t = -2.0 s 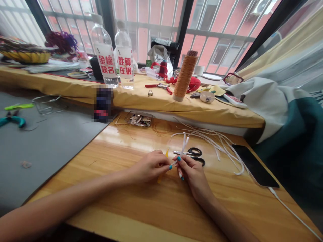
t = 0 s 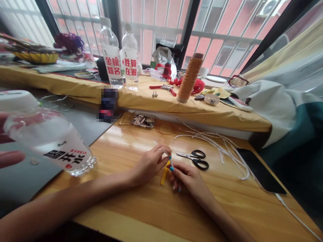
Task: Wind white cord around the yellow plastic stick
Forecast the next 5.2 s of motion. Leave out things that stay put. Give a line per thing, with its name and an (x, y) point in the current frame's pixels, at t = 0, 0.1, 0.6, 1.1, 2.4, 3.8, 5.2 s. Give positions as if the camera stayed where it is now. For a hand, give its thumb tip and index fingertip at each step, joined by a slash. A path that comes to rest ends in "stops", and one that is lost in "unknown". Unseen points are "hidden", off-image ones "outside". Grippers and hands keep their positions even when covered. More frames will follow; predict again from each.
short white cord: (171, 162) (171, 163) (176, 150) (175, 149) (166, 154) (165, 154) (171, 162)
left hand: (168, 157)/(170, 156) (167, 161)/(174, 160) (163, 148)/(168, 143) (171, 155)/(172, 159) (173, 156)/(172, 162) (174, 159)/(171, 161) (170, 158)/(171, 156)
right hand: (171, 167)/(167, 172) (170, 168)/(167, 173) (181, 159)/(176, 157) (182, 161)/(177, 158) (170, 170)/(162, 168) (172, 170)/(167, 169) (172, 168)/(172, 180)

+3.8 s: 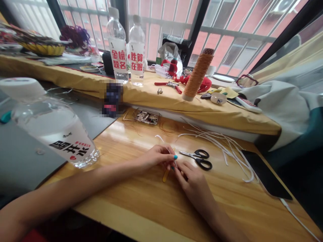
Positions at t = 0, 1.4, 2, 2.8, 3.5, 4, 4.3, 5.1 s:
short white cord: (169, 152) (175, 160) (177, 159) (186, 167) (184, 163) (183, 165) (183, 163) (178, 164)
left hand: (178, 158)/(174, 159) (174, 156)/(175, 155) (175, 155)/(177, 159) (170, 165)/(183, 163) (172, 163)/(177, 163) (174, 170)/(178, 166) (175, 167)/(176, 164) (176, 160)/(177, 161)
right hand: (175, 168)/(170, 167) (176, 167)/(175, 178) (180, 165)/(178, 174) (179, 165)/(178, 175) (188, 162)/(178, 162) (183, 163)/(180, 163) (187, 160)/(187, 160) (180, 167)/(172, 166)

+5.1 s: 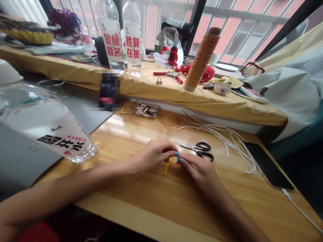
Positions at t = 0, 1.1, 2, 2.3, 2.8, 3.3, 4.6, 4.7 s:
short white cord: (179, 157) (178, 159) (176, 157) (177, 156) (181, 163) (178, 168) (174, 169) (174, 168)
right hand: (181, 160)/(173, 159) (178, 160)/(176, 169) (175, 162)/(173, 169) (177, 157)/(173, 166) (185, 154)/(180, 146) (177, 159)/(171, 165) (177, 164)/(180, 178) (176, 164)/(179, 178)

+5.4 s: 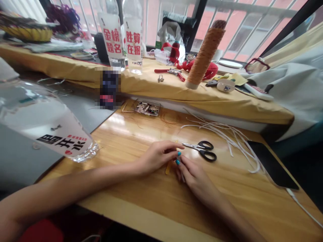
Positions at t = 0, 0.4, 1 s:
short white cord: (179, 158) (200, 150) (231, 137)
left hand: (178, 153)/(183, 151) (175, 162)/(174, 163) (175, 152)/(176, 151)
right hand: (176, 161)/(176, 171) (179, 160)/(180, 173) (234, 140)/(226, 132)

